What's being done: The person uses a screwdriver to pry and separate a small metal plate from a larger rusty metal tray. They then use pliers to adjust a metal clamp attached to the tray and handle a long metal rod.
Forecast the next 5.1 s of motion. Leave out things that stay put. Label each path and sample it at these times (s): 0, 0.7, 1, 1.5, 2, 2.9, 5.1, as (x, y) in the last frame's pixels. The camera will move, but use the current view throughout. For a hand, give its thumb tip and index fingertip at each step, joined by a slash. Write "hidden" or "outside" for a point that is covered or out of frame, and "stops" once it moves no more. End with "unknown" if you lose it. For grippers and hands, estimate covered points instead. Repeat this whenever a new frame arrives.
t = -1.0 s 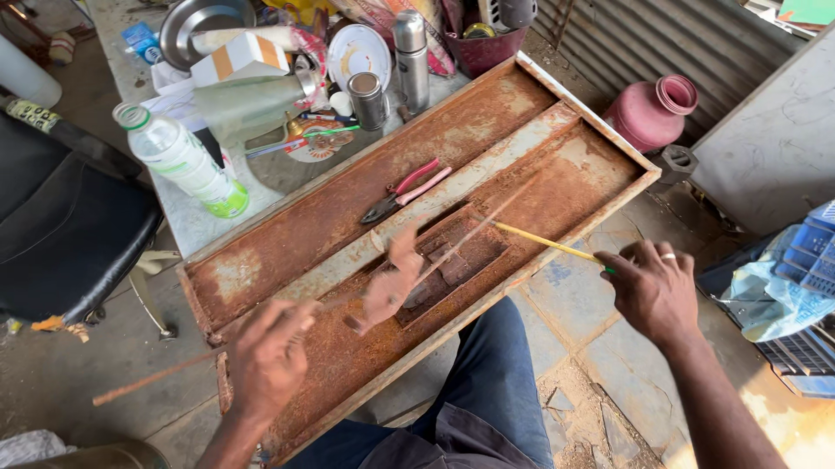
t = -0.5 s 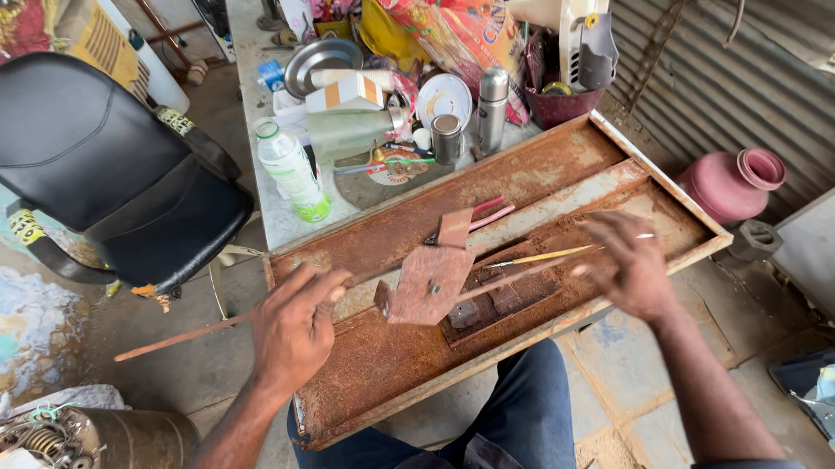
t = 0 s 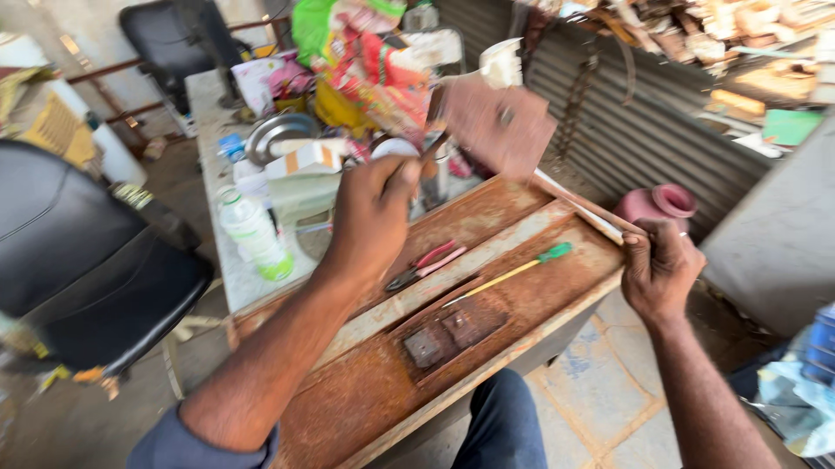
rusty metal latch plate with long rods: (493, 126) (612, 82) (601, 110) (582, 130) (570, 192) (585, 192) hidden
left hand: (414, 167)/(420, 184) (580, 155)/(600, 150) (535, 142)/(609, 184) (576, 177)/(612, 196) (561, 197)/(571, 206) (581, 200)/(563, 240) (364, 422)/(368, 402)
right hand: (627, 226)/(637, 232) (572, 292)/(547, 277) (566, 326)/(531, 312) (549, 369)/(553, 364) (605, 413)/(610, 388) (629, 419)/(636, 408) outside

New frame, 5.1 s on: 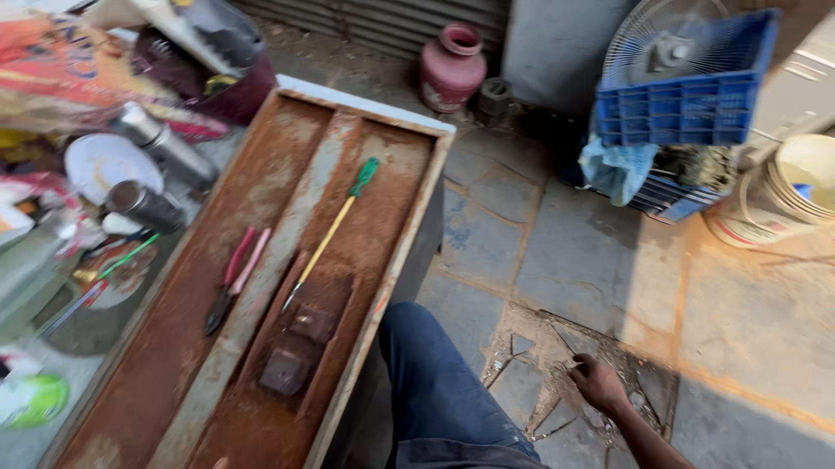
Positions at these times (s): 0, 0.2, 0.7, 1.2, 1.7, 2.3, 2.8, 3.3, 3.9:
pliers with red and pink handles: (236, 279) (236, 279) (236, 279) (236, 279) (253, 272) (263, 262) (232, 266) (128, 296) (117, 304)
left hand: (284, 458)/(277, 434) outside outside outside outside outside outside outside outside
right hand: (559, 362)/(568, 347) (535, 321)/(539, 305) (373, 235)/(361, 233) (315, 216)/(302, 218) (275, 242)/(239, 248) (267, 237)/(255, 250) (230, 262)/(233, 267) (104, 296)/(96, 311) (352, 184)/(317, 174)

